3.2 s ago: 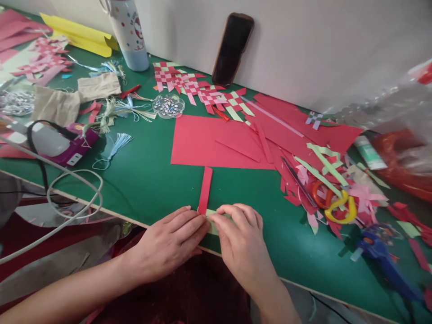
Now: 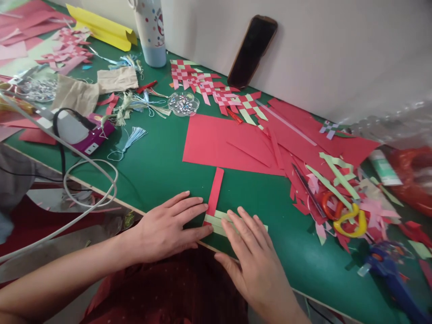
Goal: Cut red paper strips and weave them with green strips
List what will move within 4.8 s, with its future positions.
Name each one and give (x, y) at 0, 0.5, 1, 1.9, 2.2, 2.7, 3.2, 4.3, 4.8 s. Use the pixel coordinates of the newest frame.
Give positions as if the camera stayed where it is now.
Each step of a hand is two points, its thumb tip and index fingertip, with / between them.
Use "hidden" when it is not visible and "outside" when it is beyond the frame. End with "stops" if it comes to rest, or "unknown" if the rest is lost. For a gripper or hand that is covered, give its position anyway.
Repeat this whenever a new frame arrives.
folded red paper strip: (215, 193) (215, 193) (215, 193) (214, 195) (214, 205) (213, 202) (218, 198) (242, 192) (247, 158)
light green paper strips: (223, 223) (214, 221) (217, 220) (252, 233) (248, 246) (244, 247) (248, 238) (269, 224) (299, 176)
left hand: (198, 241)/(211, 228) (199, 242)/(211, 227) (198, 241)/(212, 227) (201, 249)/(213, 217) (199, 259)/(213, 232) (212, 244)/(218, 240) (223, 226)/(222, 235) (248, 201)/(236, 209) (232, 177)/(232, 162)
right hand: (219, 249)/(221, 221) (217, 215)/(212, 200) (221, 225)/(215, 212) (206, 249)/(214, 217) (221, 252)/(212, 235) (240, 252)/(224, 242) (246, 237)/(237, 230) (255, 210)/(252, 217) (295, 167)/(286, 161)

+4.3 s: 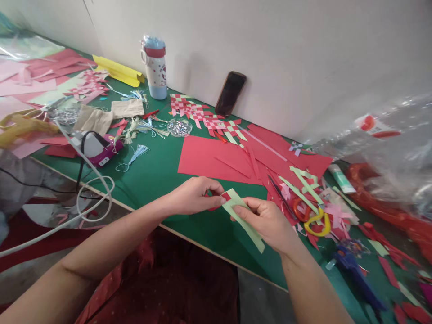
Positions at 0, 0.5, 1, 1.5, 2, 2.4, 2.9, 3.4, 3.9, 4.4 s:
folded red paper strip: (225, 196) (228, 170) (205, 193) stops
light green paper strips: (243, 218) (262, 181) (215, 212) (224, 218) (218, 218) (219, 216) (218, 216) (218, 217) (218, 217) (210, 217)
left hand: (227, 199)/(218, 207) (214, 181)/(215, 171) (195, 223)/(203, 214) (193, 229)/(203, 218) (195, 235)/(204, 220) (202, 224)/(209, 198) (201, 222)/(205, 209) (196, 229)/(203, 219) (192, 243)/(203, 223) (194, 241)/(204, 223)
right hand: (232, 206)/(232, 215) (257, 173)/(254, 170) (222, 213)/(214, 210) (225, 235)/(228, 215) (219, 231)/(218, 218) (215, 226)/(211, 217) (218, 225)/(212, 217) (218, 226)/(212, 217) (223, 212)/(218, 204) (212, 206)/(207, 208)

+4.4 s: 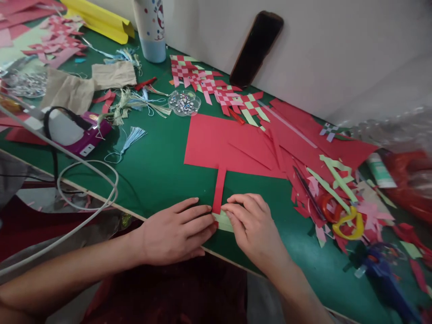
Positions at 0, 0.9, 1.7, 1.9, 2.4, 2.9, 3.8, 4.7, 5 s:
light green paper strips: (225, 221) (242, 224) (243, 225) (244, 226) (242, 225) (244, 226) (236, 223) (234, 218) (235, 218)
right hand: (229, 209)/(221, 209) (241, 262)/(266, 226) (268, 248)/(265, 233) (267, 245)/(265, 229) (267, 244)/(265, 229) (256, 236)/(253, 221) (239, 233)/(235, 216) (228, 222)/(223, 209) (227, 221)/(220, 210)

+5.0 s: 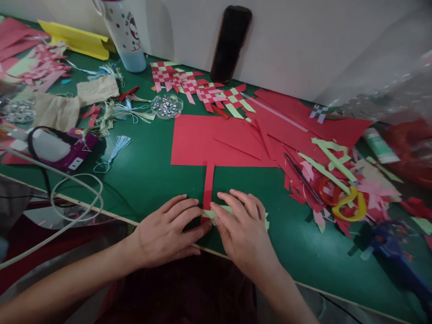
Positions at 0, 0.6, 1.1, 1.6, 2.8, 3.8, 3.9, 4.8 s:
light green paper strips: (225, 212) (237, 215) (236, 218) (237, 218) (227, 214) (234, 217) (236, 218) (238, 219)
right hand: (217, 215)/(210, 206) (232, 237)/(224, 225) (243, 237)/(240, 220) (269, 236)/(264, 218) (221, 213)/(214, 206) (265, 236)/(261, 216) (268, 234)/(265, 215) (249, 237)/(244, 221)

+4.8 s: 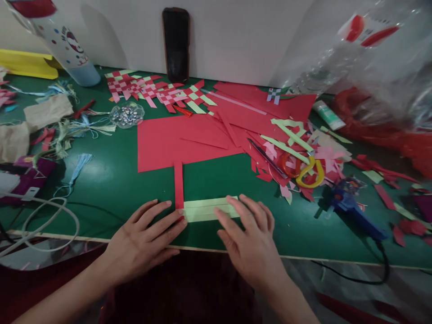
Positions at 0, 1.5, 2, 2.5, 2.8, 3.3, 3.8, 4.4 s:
light green paper strips: (211, 210) (203, 208) (202, 207) (210, 209) stops
right hand: (223, 224)/(217, 209) (199, 222)/(194, 210) (200, 222)/(195, 211) (230, 219)/(224, 209) (239, 216)/(231, 205) (241, 217)/(234, 208) (242, 216)/(234, 207) (244, 216)/(236, 206)

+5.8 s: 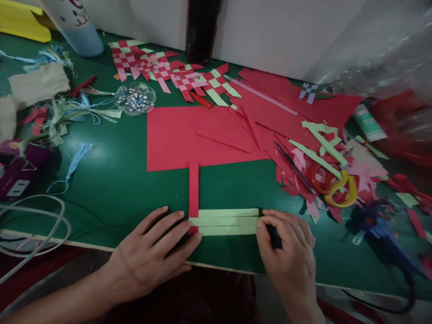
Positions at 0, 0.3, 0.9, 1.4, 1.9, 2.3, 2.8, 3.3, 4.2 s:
right hand: (261, 222)/(259, 223) (260, 221)/(260, 222) (263, 220)/(261, 220) (264, 222)/(269, 212) (208, 237)/(200, 220) (236, 235)/(226, 218) (269, 239)/(259, 222) (281, 241)/(275, 222) (270, 135)/(270, 124)

